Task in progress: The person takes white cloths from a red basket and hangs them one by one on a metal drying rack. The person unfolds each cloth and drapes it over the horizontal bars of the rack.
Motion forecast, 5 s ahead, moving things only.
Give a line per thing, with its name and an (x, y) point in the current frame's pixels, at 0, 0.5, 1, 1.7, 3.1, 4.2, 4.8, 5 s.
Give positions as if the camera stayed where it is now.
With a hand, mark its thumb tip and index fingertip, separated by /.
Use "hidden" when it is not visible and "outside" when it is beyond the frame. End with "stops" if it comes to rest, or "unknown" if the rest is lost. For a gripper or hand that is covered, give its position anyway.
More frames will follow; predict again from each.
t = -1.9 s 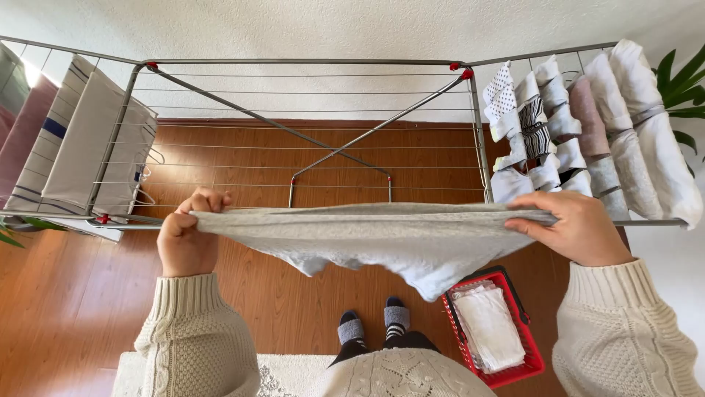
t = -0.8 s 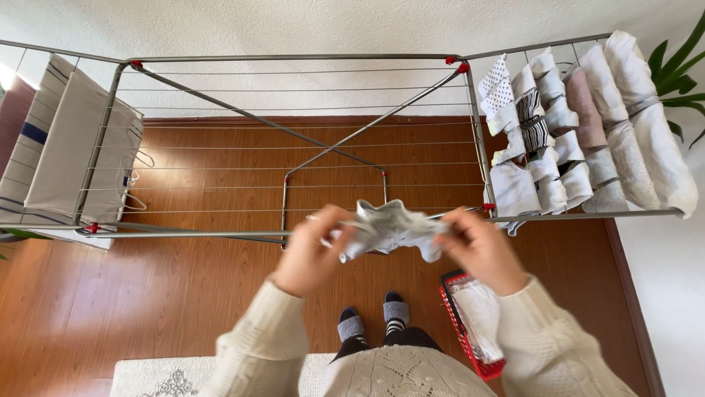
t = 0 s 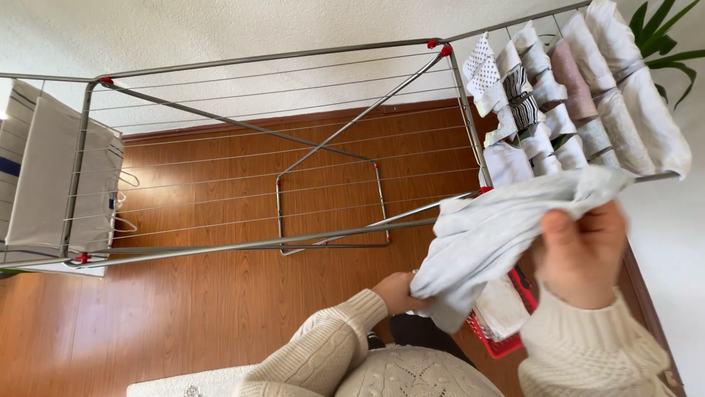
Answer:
light grey cloth: (501, 232) (534, 164) (456, 190) (454, 167) (387, 143) (379, 198) (383, 209) (384, 211)
left hand: (431, 302)/(425, 297) (379, 224)/(378, 201) (403, 217)/(395, 199) (446, 184)/(440, 164) (240, 142)/(245, 136) (303, 221)/(299, 226) (295, 224)/(288, 233) (296, 226)/(291, 231)
right hand: (552, 218)/(555, 190) (658, 148)/(676, 105) (489, 189)/(493, 184) (456, 183)/(462, 174) (527, 128)/(526, 117) (451, 201)/(452, 199) (471, 210)/(473, 204) (473, 209)/(477, 207)

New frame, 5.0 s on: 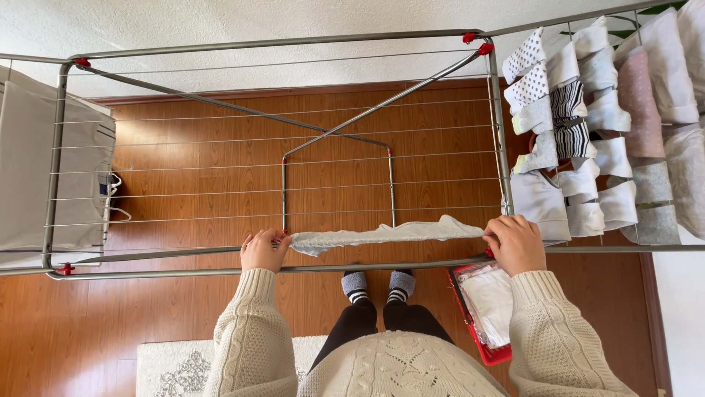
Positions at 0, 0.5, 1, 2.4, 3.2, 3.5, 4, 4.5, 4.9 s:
light grey cloth: (386, 235) (389, 231) (388, 234) (346, 205) stops
left hand: (290, 238)/(285, 242) (279, 227)/(274, 232) (305, 251)/(302, 243) (374, 239)/(380, 237) (488, 335)/(491, 331) (540, 378)/(541, 374) (553, 392)/(553, 389) (531, 369)/(528, 374) (485, 343)/(482, 351)
right hand: (487, 239)/(491, 238) (506, 229)/(511, 226) (485, 239)/(486, 236) (529, 288)/(530, 282) outside/(612, 393) outside outside (545, 396)/(545, 393) (514, 354)/(509, 353)

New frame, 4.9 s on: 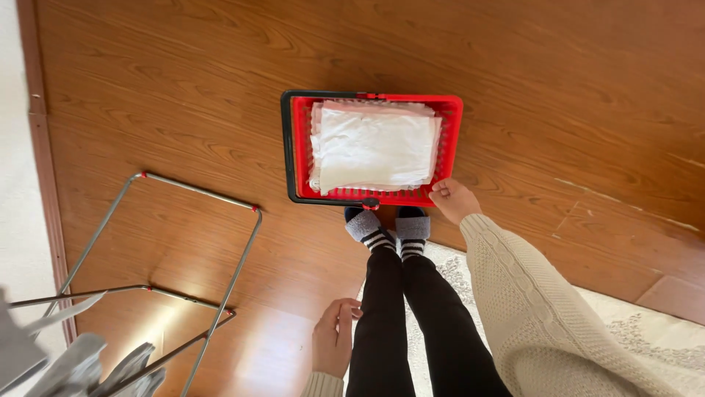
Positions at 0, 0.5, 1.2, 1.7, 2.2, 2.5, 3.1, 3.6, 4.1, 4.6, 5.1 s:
white garment: (373, 148) (373, 148) (363, 145) (311, 274) (358, 379) outside outside outside outside outside outside
left hand: (345, 306)/(360, 308) (353, 303)/(365, 306) (363, 311)/(372, 313) (314, 347)/(322, 337) (302, 382)/(327, 361) (282, 395)/(300, 364) outside outside outside outside outside
right hand: (432, 194)/(432, 193) (412, 165)/(424, 160) (383, 169)/(405, 148) (340, 321)/(309, 311) outside outside outside outside outside outside outside

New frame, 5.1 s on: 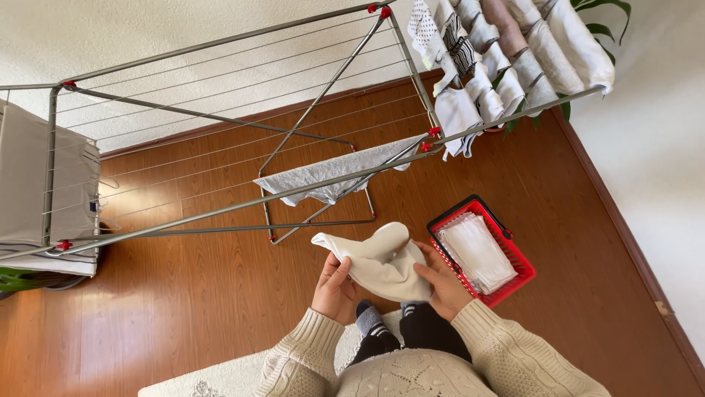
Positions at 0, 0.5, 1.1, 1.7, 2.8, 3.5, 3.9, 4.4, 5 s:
white garment: (382, 265) (406, 250) (385, 221) (370, 207) (377, 195) (412, 173) (469, 134) (440, 189) (392, 234)
left hand: (347, 260)/(349, 247) (368, 264)/(367, 263) (414, 260)/(393, 247) (394, 229)/(373, 216) (394, 211)/(384, 199) (412, 227)/(377, 197) (402, 240)/(385, 223) (362, 275)/(354, 280) (367, 226)/(372, 222)
right hand: (415, 264)/(414, 245) (416, 238)/(410, 220) (397, 226)/(386, 212) (394, 223)/(372, 191) (394, 204)/(382, 187) (461, 134)/(455, 126) (552, 62)/(567, 42) (520, 110)/(521, 100) (416, 223)/(413, 229)

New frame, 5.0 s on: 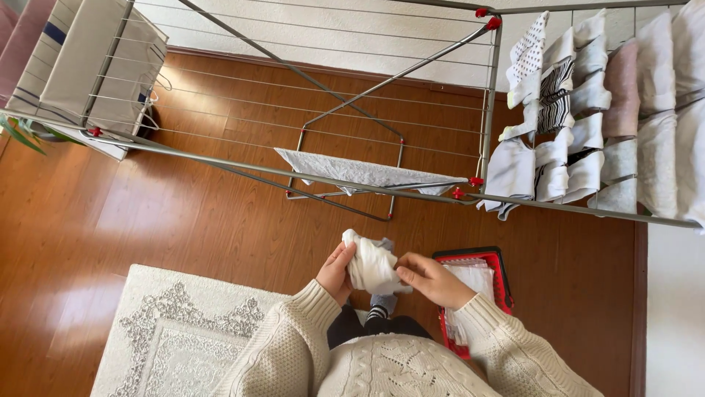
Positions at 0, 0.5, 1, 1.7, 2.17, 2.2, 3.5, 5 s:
white garment: (372, 266) (372, 258) (370, 243) (388, 207) (389, 201) (390, 201) (410, 187) (401, 193)
left hand: (354, 244)/(362, 242) (346, 252)/(341, 225) (335, 229)/(337, 223) (267, 208)/(260, 208) (271, 182)/(266, 175) (273, 181)/(269, 172) (386, 191)/(382, 188) (385, 190)/(382, 191)
right hand: (397, 271)/(392, 273) (416, 248)/(410, 250) (400, 242)/(391, 235) (488, 204)/(485, 199) (501, 202)/(497, 194) (502, 201)/(496, 193) (428, 191)/(430, 196) (416, 209)/(418, 204)

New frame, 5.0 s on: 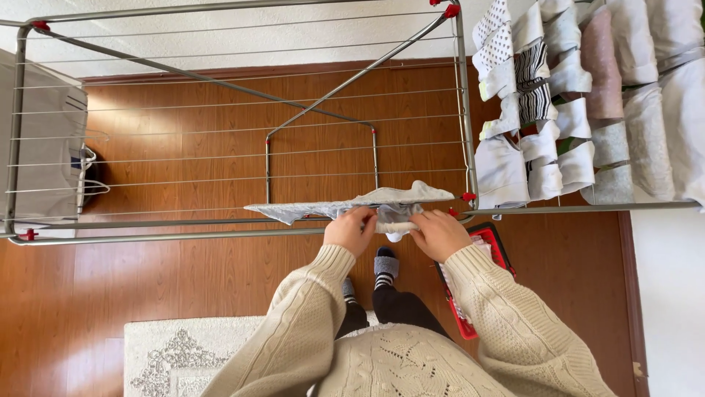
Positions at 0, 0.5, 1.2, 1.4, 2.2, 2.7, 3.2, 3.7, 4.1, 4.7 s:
white garment: (394, 221) (404, 223) (404, 233) (402, 233) (406, 223) (387, 234) (344, 246) (333, 264) (332, 256) (343, 239)
left hand: (377, 220)/(374, 219) (384, 245)/(373, 247) (365, 243)/(364, 242) (364, 229)/(360, 228) (367, 221)/(361, 221) (332, 263)/(331, 256) (328, 305)/(317, 291) (271, 290)/(268, 278) (266, 222)/(265, 201) (307, 222)/(308, 220)
right hand: (413, 232)/(413, 224) (436, 243)/(444, 227) (441, 242)/(446, 236) (443, 223)/(455, 221) (456, 221)/(463, 221) (382, 258)/(375, 253) (304, 314)/(308, 299) (306, 307)/(308, 308) (328, 262)/(322, 258) (346, 242)/(340, 231)

